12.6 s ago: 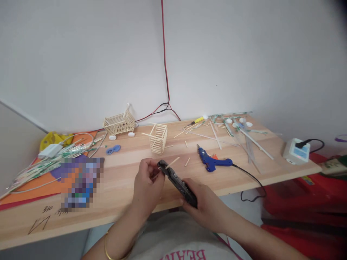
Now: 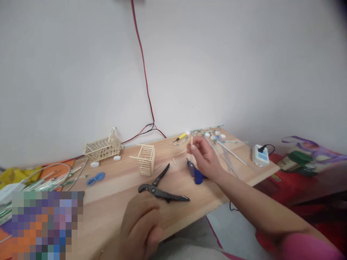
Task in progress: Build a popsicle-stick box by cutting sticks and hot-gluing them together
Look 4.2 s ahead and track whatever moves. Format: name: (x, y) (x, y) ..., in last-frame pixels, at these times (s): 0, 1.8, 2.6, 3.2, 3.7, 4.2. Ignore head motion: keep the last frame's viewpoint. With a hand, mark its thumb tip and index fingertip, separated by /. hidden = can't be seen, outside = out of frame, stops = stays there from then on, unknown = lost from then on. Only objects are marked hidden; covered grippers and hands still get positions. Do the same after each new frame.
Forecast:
left hand: (158, 219)/(161, 215) (175, 202)/(172, 203) unknown
right hand: (191, 148)/(185, 148) (177, 194)/(177, 196) stops

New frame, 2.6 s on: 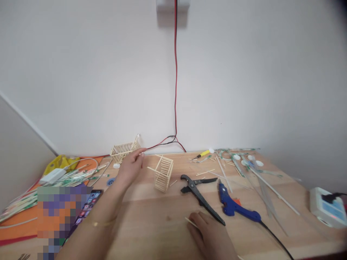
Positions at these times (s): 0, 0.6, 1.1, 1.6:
long wooden stick: (211, 237) (209, 234) (214, 240) (218, 241)

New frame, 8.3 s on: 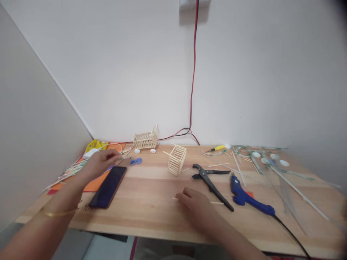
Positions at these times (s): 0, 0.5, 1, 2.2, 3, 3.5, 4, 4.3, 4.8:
long wooden stick: (198, 201) (196, 202) (196, 202) (196, 201) (199, 193) (202, 186) (200, 192) (199, 193) (181, 205)
short wooden stick: (219, 165) (219, 165) (219, 165) (219, 165) (213, 162) (208, 169) (203, 183) (202, 183) (199, 203)
left hand: (120, 158)/(118, 162) (113, 151)/(109, 153) unknown
right hand: (181, 199)/(181, 203) (178, 203)/(180, 208) (179, 204)/(179, 208) (179, 203)/(180, 204) (215, 163)/(216, 166) (210, 165)/(210, 168) (207, 185)/(200, 172) (205, 188)/(199, 175) (208, 207)/(212, 215)

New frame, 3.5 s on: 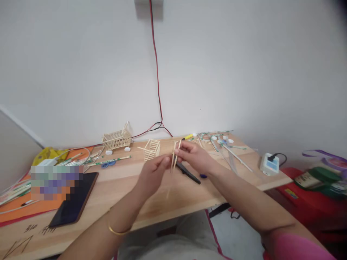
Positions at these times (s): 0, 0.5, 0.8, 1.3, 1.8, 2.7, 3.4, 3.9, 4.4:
long wooden stick: (171, 170) (171, 175) (171, 177) (157, 192) (157, 202) (140, 152) (143, 156) (144, 159) (164, 178)
short wooden stick: (177, 155) (174, 168) (174, 169) (173, 186) (173, 205) (148, 158) (148, 160) (149, 162) (172, 171)
left hand: (168, 160)/(173, 161) (175, 174)/(177, 183) (172, 176)/(175, 182) (167, 190)/(169, 195) (162, 207)/(165, 209) (157, 164)/(158, 169) unknown
right hand: (176, 150)/(178, 154) (176, 168)/(170, 159) (175, 171)/(170, 162) (178, 185)/(182, 191) (179, 209)/(186, 214) (174, 141)/(174, 144) (173, 132)/(176, 134) (174, 134)/(177, 137) (165, 177)/(167, 178)

